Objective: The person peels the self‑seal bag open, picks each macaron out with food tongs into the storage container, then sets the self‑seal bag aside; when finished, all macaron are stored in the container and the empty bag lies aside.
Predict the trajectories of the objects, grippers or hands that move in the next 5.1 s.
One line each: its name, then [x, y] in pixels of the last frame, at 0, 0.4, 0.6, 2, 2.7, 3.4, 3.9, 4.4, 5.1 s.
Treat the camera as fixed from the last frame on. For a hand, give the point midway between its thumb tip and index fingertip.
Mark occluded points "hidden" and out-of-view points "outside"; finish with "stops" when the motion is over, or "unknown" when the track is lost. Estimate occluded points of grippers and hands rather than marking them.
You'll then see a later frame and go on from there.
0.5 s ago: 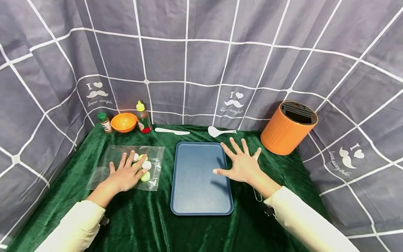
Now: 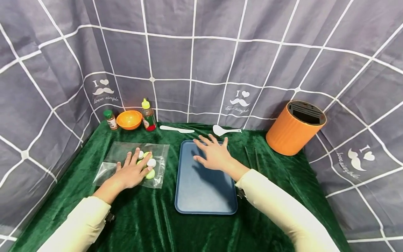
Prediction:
right hand: [195, 149] [174, 147] [169, 147] [169, 145] [172, 144] [164, 149] [167, 154] [166, 159] [169, 169]

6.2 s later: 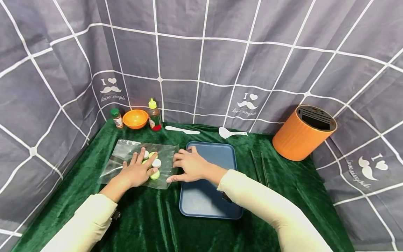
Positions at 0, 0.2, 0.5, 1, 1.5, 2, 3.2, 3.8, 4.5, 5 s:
metal food tongs: [261, 176] [261, 176] [261, 176] [261, 176] [261, 176] [261, 176] [261, 176] [262, 177] [252, 161] [227, 163]
left hand: [160, 160] [160, 160] [157, 159] [143, 161] stops

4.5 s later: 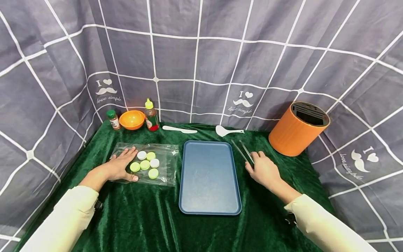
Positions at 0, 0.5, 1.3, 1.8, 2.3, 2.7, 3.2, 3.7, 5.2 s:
metal food tongs: [249, 158] [224, 160] [187, 171] [177, 173] [179, 170] [194, 163] [210, 158] [214, 157] [177, 162]
green macaron: [154, 174] [154, 174] [154, 174] [154, 174] [155, 170] [170, 162] [189, 153] [193, 152] [192, 151]
right hand: [250, 159] [221, 160] [191, 172] [183, 173] [185, 171] [199, 165] [215, 161] [219, 160] [181, 164]

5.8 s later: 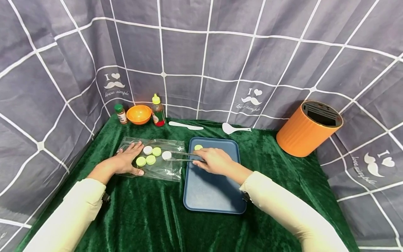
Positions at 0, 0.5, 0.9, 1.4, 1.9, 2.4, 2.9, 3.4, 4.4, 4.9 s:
metal food tongs: [190, 157] [215, 151] [227, 151] [229, 154] [229, 154] [226, 152] [196, 156] [181, 153] [186, 152] [213, 151]
white macaron: [167, 155] [191, 147] [205, 146] [208, 148] stops
green macaron: [157, 151] [157, 151] [157, 151] [157, 151] [157, 151] [157, 151] [157, 151] [157, 151] [164, 150] [190, 148]
right hand: [195, 159] [218, 153] [232, 154] [234, 157] [234, 158] [228, 156] [200, 158] [185, 154] [190, 153] [217, 154]

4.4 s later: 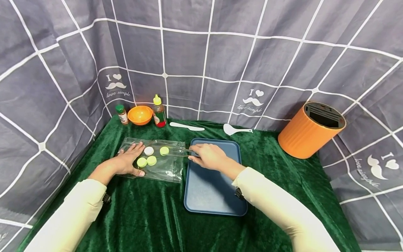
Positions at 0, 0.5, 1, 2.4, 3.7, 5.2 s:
metal food tongs: [187, 153] [214, 152] [238, 151] [224, 154] [176, 159] [220, 161]
green macaron: [164, 150] [191, 149] [215, 146] [217, 150] stops
green macaron: [152, 160] [152, 160] [152, 160] [152, 160] [152, 160] [197, 157]
right hand: [191, 154] [218, 155] [241, 155] [228, 156] [179, 162] [225, 164]

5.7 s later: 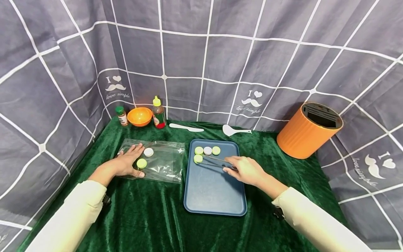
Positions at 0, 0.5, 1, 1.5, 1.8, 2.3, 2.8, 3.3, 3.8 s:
metal food tongs: [221, 163] [211, 160] [182, 157] [171, 155] [170, 155] [179, 154] [195, 155] [219, 159] [230, 163]
white macaron: [149, 152] [149, 152] [149, 152] [149, 152] [148, 152] [158, 152] [174, 152] [196, 155] [207, 159]
right hand: [226, 166] [216, 163] [187, 159] [174, 156] [173, 156] [182, 156] [201, 158] [225, 164] [236, 169]

